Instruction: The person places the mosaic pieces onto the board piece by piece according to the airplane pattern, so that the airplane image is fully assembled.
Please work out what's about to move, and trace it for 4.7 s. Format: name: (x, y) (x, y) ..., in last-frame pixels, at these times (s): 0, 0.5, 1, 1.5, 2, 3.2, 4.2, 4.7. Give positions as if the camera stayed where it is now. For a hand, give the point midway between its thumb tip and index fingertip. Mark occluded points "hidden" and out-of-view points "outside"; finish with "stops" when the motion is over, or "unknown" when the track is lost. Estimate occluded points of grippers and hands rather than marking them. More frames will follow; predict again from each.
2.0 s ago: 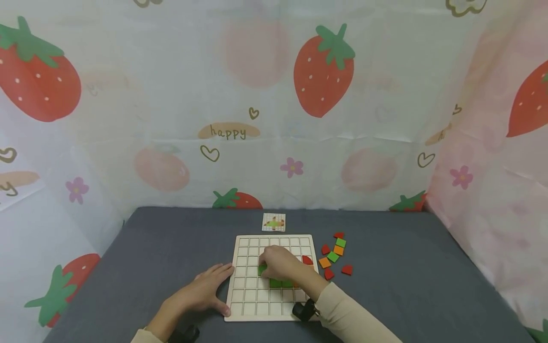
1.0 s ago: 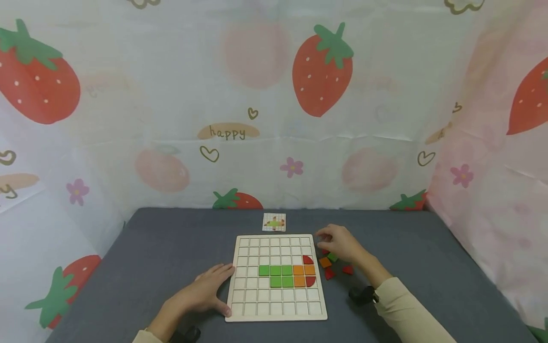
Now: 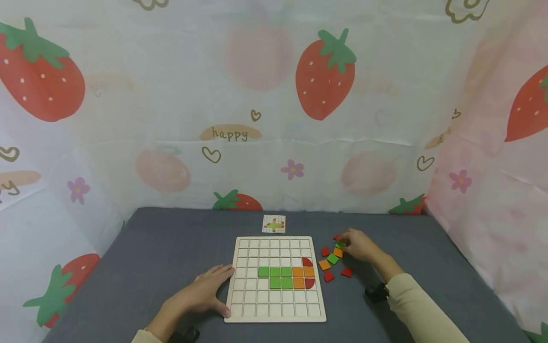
green square tile: (341, 245) (342, 246) (345, 244) (346, 247) (332, 254) (293, 260) (269, 273) (264, 278)
right hand: (331, 242) (331, 244) (333, 244) (333, 245) (322, 250) (286, 257) (263, 268) (259, 274)

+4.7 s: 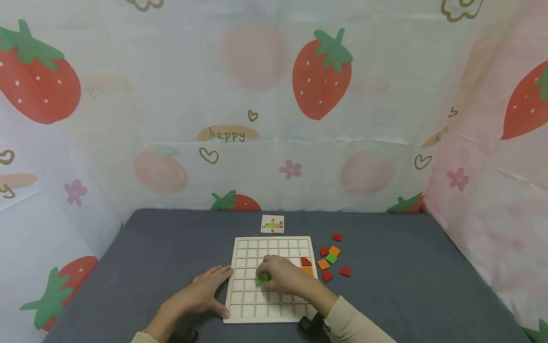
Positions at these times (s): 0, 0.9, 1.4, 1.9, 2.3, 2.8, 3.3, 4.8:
right hand: (257, 274) (258, 277) (258, 278) (272, 262) (295, 253) (315, 252) (320, 255) (324, 258)

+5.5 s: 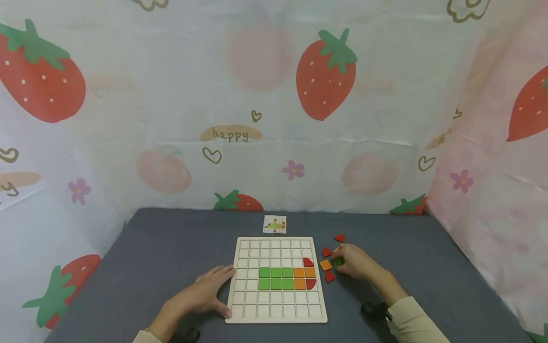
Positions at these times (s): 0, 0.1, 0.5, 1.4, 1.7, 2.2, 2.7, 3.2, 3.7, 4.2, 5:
green square tile: (338, 262) (338, 262) (337, 262) (326, 261) (320, 260) (308, 259) (296, 260) (284, 263) (274, 266) (263, 272) (252, 277)
right hand: (327, 259) (327, 259) (323, 259) (312, 258) (307, 257) (297, 255) (286, 256) (275, 260) (266, 264) (255, 268) (246, 274)

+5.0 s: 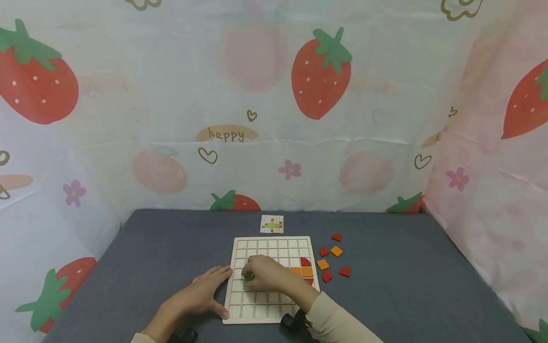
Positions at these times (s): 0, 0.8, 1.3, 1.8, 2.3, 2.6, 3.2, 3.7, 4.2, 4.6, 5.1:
right hand: (244, 274) (244, 278) (244, 276) (257, 259) (283, 244) (294, 240) (309, 241) (312, 246) stops

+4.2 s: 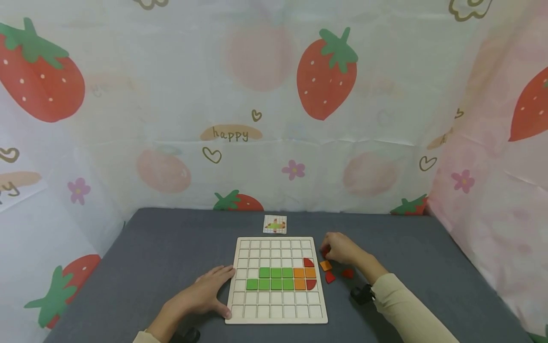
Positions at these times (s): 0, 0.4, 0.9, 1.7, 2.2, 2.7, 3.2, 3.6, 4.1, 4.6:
red quarter-circle tile: (325, 250) (325, 249) (326, 247) (315, 250) (302, 251) (288, 253) (277, 255) (267, 258) (257, 264) (252, 270)
right hand: (317, 248) (315, 248) (314, 247) (305, 248) (294, 249) (281, 251) (270, 252) (261, 257) (252, 261) (249, 266)

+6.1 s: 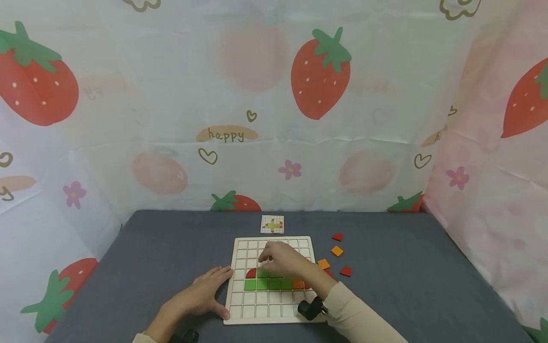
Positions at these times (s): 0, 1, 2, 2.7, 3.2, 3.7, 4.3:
red quarter-circle tile: (346, 272) hidden (345, 269) (345, 270) (341, 268) (328, 268) (307, 264)
right hand: (258, 258) (305, 259) (332, 265) (334, 267) (329, 264) (318, 262) (298, 260)

